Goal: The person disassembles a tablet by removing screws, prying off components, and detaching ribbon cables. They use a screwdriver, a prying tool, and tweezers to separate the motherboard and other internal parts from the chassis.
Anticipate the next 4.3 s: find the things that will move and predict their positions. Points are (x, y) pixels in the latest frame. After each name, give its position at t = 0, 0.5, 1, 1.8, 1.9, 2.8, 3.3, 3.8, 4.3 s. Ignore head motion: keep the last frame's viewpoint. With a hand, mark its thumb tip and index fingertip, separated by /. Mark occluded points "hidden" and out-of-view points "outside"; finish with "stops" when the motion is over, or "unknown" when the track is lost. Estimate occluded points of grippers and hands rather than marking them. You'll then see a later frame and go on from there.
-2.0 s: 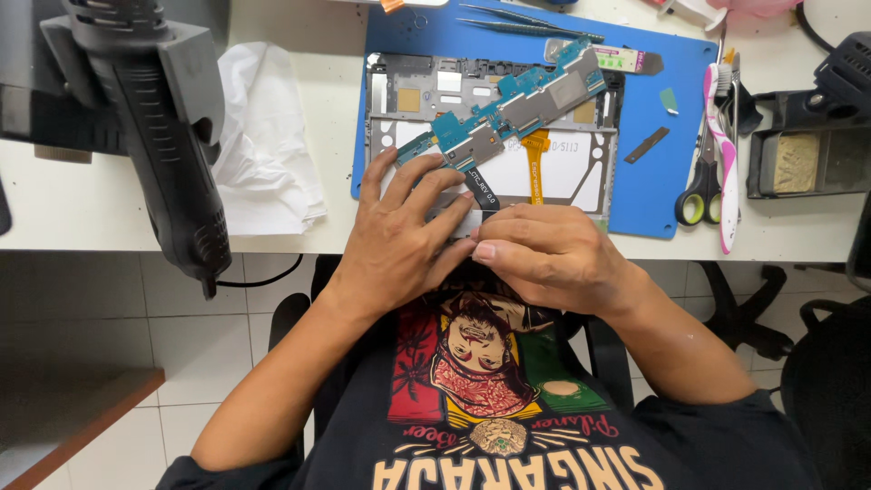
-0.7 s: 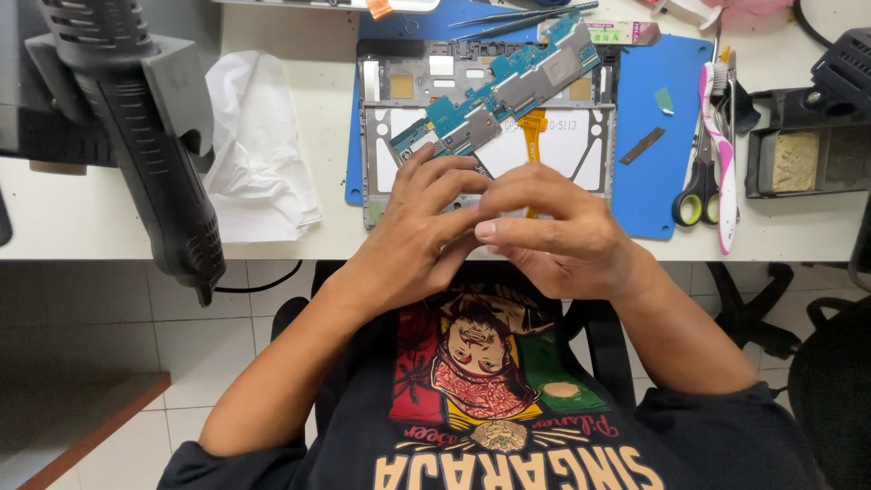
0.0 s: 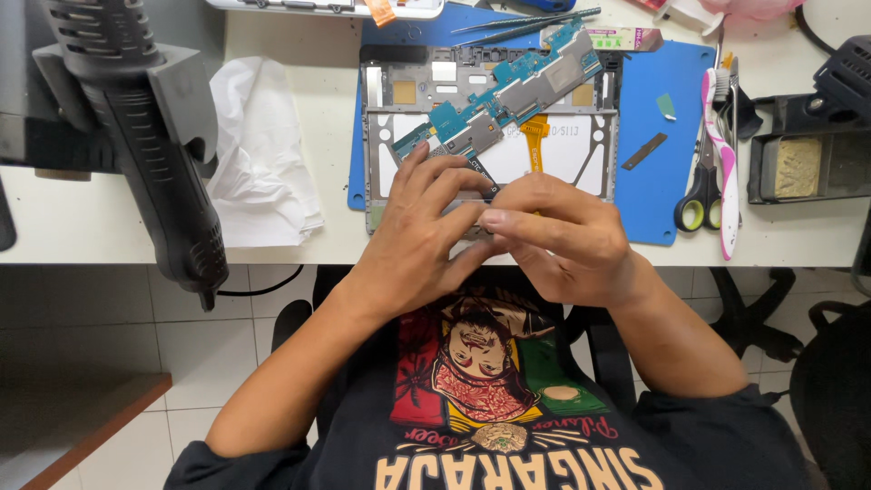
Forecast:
gold precision screwdriver: (509, 227) (504, 227) (509, 220) (510, 218) (512, 220) (560, 193) (557, 200) stops
left hand: (502, 237)/(487, 213) (477, 240)/(484, 213) (469, 235)/(473, 219) (466, 238)/(467, 217) (466, 237)/(466, 219) (491, 226)/(476, 224) (495, 227)/(484, 225) (524, 228)/(504, 220) (500, 238)/(494, 217)
right hand: (509, 233)/(491, 218) (492, 251)/(484, 219) (497, 232)/(499, 197) (499, 230)/(500, 193) (499, 226)/(504, 200) (551, 199)/(586, 149) (545, 209)/(568, 167) stops

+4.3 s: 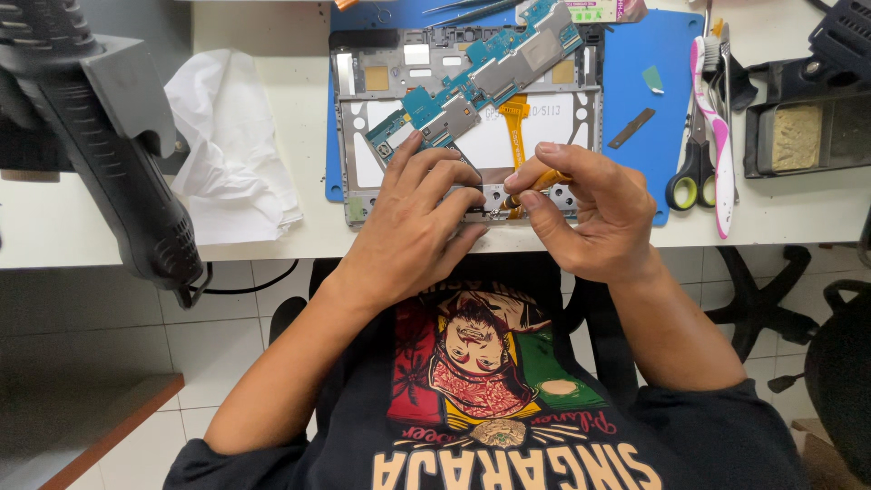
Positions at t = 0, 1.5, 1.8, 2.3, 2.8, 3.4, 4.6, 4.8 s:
gold precision screwdriver: (535, 185) (515, 218) (515, 217) (507, 209) (513, 214) (524, 208) (554, 179) (559, 170)
left hand: (484, 224)/(476, 202) (479, 224)/(477, 196) (481, 224)/(479, 194) (491, 223)/(483, 193) (514, 223)/(501, 205) (511, 215)/(498, 200) (492, 213)/(480, 211) (486, 208)/(477, 208)
right hand: (526, 195)/(543, 150) (522, 227)/(505, 207) (509, 234)/(502, 213) (514, 217)/(502, 186) (509, 232)/(505, 205) (504, 223)/(512, 188) (548, 183)/(587, 127) (550, 177)/(591, 120)

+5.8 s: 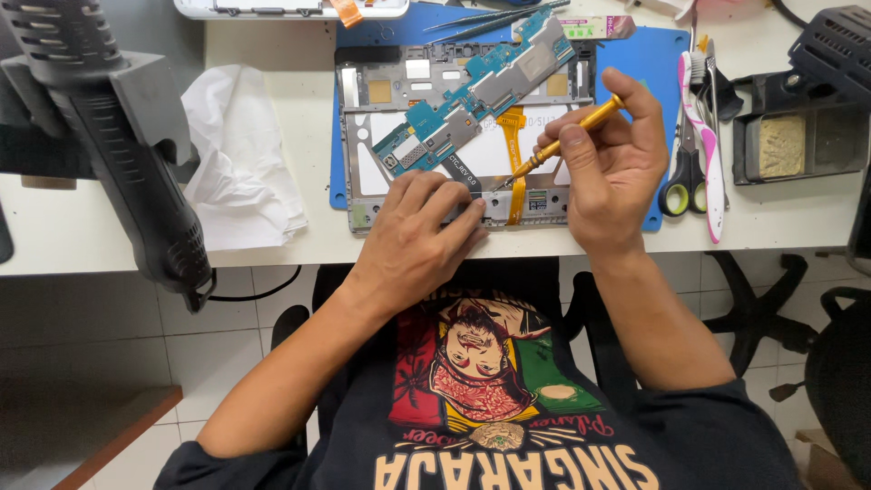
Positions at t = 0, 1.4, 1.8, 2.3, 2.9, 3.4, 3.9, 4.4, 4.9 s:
gold precision screwdriver: (561, 142) (564, 142) (562, 146) (562, 147) (565, 145) (568, 141) (573, 140) (587, 93) (472, 117)
teal tablet motherboard: (475, 98) (475, 98) (475, 98) (475, 98) (466, 92) (459, 72) stops
black ribbon cable with charging port: (464, 173) (465, 177) (465, 178) (464, 177) (450, 168) (445, 178) (442, 153) (404, 125) (406, 110)
left hand: (484, 221)/(477, 204) (491, 227)/(475, 211) (475, 230)/(463, 206) (472, 222)/(460, 215) (446, 218)/(442, 202) (410, 202)/(410, 192) (354, 116)/(379, 127) (318, 55)/(346, 69) (310, 48)/(347, 52)
right hand: (569, 126)/(605, 77) (576, 122)/(605, 72) (576, 125)/(607, 75) (576, 127)/(607, 75) (578, 125)/(610, 72) (581, 124)/(610, 73) (589, 121)/(621, 72) (593, 59)/outside (458, 140)/(439, 142)

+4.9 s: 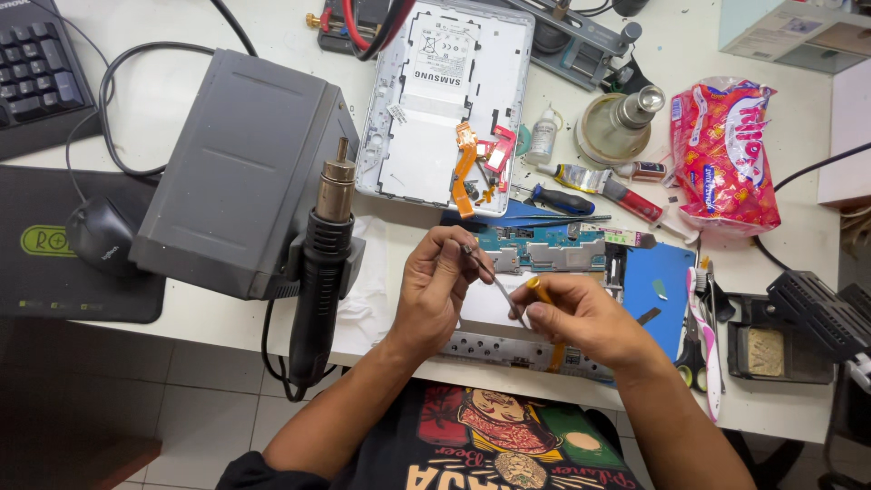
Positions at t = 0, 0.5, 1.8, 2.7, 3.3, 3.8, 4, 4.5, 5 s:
gold precision screwdriver: (540, 293) (541, 294) (566, 247) (649, 258) (656, 275) (704, 307) (693, 306) (708, 272) (675, 253)
teal tablet motherboard: (531, 253) (531, 253) (528, 248) (598, 260) (604, 261) (663, 268) (657, 269) stops
black ribbon cable with charging port: (495, 280) (486, 281) (481, 149) stops
left hand: (449, 240)/(471, 246) (443, 246)/(477, 213) (503, 276)/(509, 257) (470, 265)/(472, 243) (560, 314)/(551, 297) (599, 346)/(595, 334) (599, 343)/(596, 331) (573, 323)/(575, 311) (562, 316)/(564, 298)
right hand: (527, 307)/(512, 303) (520, 306)/(512, 310) (550, 277)/(555, 233) (619, 294)/(637, 253) (618, 304)/(639, 270) (651, 313)/(692, 311) (641, 312)/(680, 311) (682, 269)/(664, 272) (656, 256)/(650, 252)

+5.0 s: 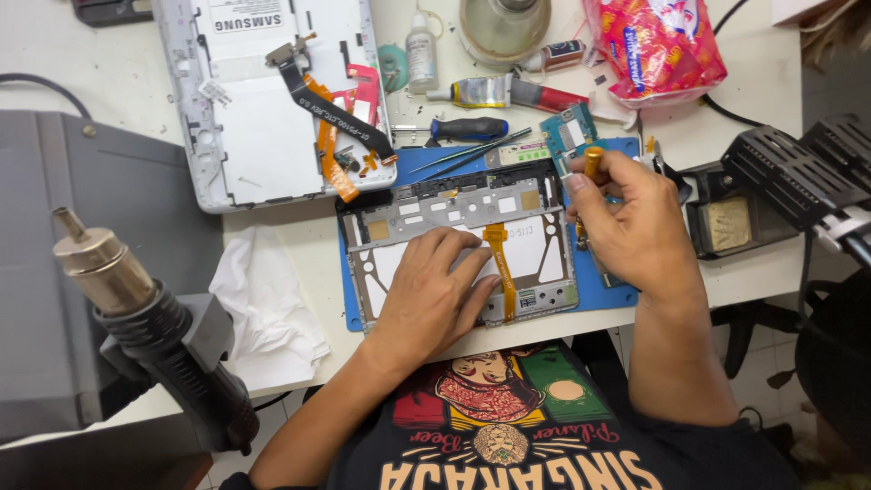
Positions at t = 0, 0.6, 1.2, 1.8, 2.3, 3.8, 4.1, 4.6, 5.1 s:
gold precision screwdriver: (591, 177) (583, 222) (582, 240) stops
teal tablet motherboard: (582, 170) (582, 170) (582, 170) (589, 192) (570, 201) (587, 190) stops
dark green tweezers: (471, 152) (471, 152) (471, 152) (471, 152) (471, 152) (450, 163) (492, 144) (504, 187) (482, 189)
left hand: (493, 275)/(490, 254) (534, 292)/(531, 271) (553, 282)/(548, 257) (568, 287)/(565, 257) (577, 284)/(581, 251) (449, 202)/(439, 202) (444, 191)/(443, 193) (445, 189)/(442, 192) (446, 195)/(440, 200)
right hand: (577, 179)/(571, 172) (566, 227)/(576, 213) (589, 224)/(591, 206) (614, 235)/(628, 200) (591, 252)/(593, 227) (469, 159)/(471, 157) (508, 155)/(505, 149) (512, 194)/(515, 188) (498, 194)/(475, 198)

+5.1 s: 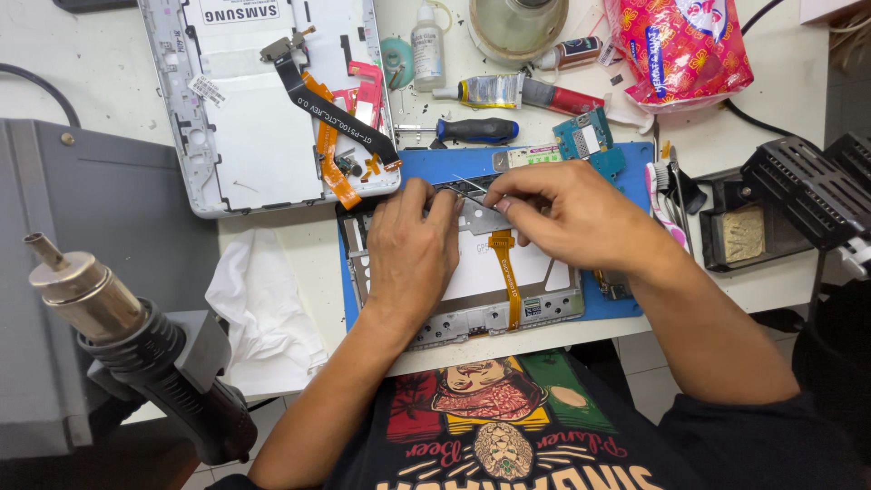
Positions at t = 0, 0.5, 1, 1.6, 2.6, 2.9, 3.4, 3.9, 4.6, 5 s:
dark green tweezers: (493, 200) (514, 220) (523, 237) (515, 237) (495, 227) (496, 244) (491, 254) (496, 252) (507, 248) (515, 242)
right hand: (509, 205)/(485, 208) (500, 210)/(506, 183) (502, 218)/(491, 206) (491, 218)/(481, 217) (474, 209)/(468, 208) (476, 223)/(468, 216) (477, 238)/(470, 222) (482, 237)/(476, 222) (493, 232)/(488, 222) (497, 222)/(493, 218)

